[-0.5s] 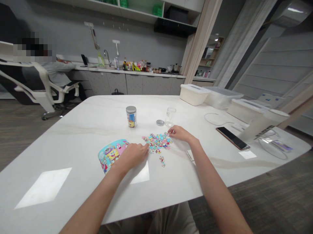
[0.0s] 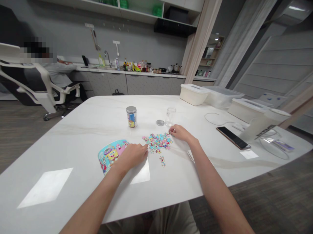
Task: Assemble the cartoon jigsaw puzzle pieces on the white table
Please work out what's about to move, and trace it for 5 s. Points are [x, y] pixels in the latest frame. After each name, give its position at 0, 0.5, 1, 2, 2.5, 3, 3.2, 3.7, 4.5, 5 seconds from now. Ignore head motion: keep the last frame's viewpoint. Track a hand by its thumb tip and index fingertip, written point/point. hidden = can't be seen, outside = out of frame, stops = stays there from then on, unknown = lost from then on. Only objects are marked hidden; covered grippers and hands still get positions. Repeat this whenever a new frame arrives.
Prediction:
right hand: [172, 133]/[169, 132] [166, 137]/[165, 135] [167, 138]/[164, 137] [166, 138]/[163, 139] [169, 137]/[163, 137] [167, 138]/[162, 138] [166, 137]/[161, 138] [167, 141]/[165, 140] [167, 143]/[163, 140] [168, 142]/[166, 140]

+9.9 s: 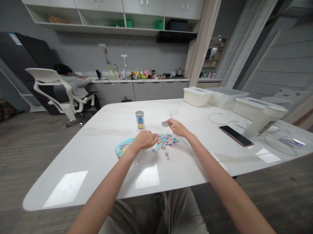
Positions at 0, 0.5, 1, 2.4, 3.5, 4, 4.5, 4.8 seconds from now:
left hand: [157, 137]/[152, 143] [156, 147]/[151, 153] [156, 147]/[151, 152] [159, 147]/[154, 150] [163, 147]/[159, 144] [164, 147]/[161, 144] [164, 148]/[160, 146] [163, 148]/[160, 147]
right hand: [170, 124]/[166, 124] [172, 137]/[171, 137] [172, 141]/[172, 141] [173, 142]/[168, 139] [165, 144]/[164, 142] [167, 147]/[166, 145] [168, 147]/[167, 147] [167, 149]/[167, 147]

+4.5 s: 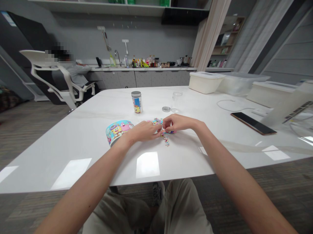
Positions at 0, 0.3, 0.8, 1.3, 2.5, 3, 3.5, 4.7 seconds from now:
left hand: [162, 132]/[158, 131] [162, 132]/[158, 132] [163, 133]/[157, 134] [162, 133]/[162, 127] [162, 132]/[163, 126] [162, 131]/[162, 126] [161, 131]/[162, 127] [159, 133]/[157, 133]

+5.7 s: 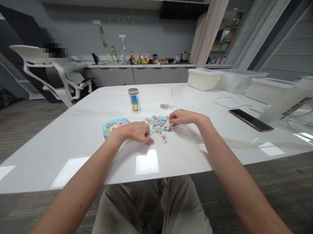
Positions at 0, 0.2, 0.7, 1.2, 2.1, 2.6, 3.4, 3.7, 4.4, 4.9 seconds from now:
left hand: [152, 141]/[142, 142] [149, 135]/[142, 139] [145, 126]/[141, 128] [148, 128]/[146, 127] [153, 132]/[154, 131] [160, 134]/[161, 136] [155, 139]/[154, 142] [154, 139]/[152, 141] [152, 131]/[149, 132] [149, 129]/[147, 126]
right hand: [171, 123]/[172, 125] [172, 122]/[173, 125] [174, 124]/[173, 126] [166, 131]/[168, 129] [164, 130]/[166, 130] [164, 133]/[164, 136] [172, 120]/[172, 122] [182, 119]/[180, 120] [181, 121]/[178, 118] [175, 122]/[172, 120]

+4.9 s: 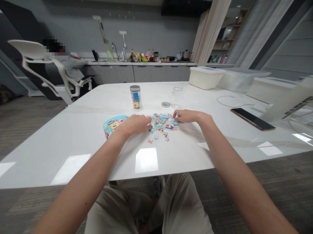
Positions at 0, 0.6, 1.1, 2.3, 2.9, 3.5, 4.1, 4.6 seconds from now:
left hand: [151, 126]/[148, 123] [148, 124]/[143, 124] [151, 128]/[146, 124] [149, 127]/[150, 125] [150, 127]/[151, 125] [165, 137]/[165, 137] [156, 130]/[155, 128] [155, 129]/[154, 127]
right hand: [177, 120]/[174, 118] [175, 124]/[174, 122] [177, 121]/[173, 119] [168, 121]/[160, 122] [169, 120]/[163, 122] [169, 125]/[164, 122] [176, 123]/[170, 119] [187, 117]/[179, 117]

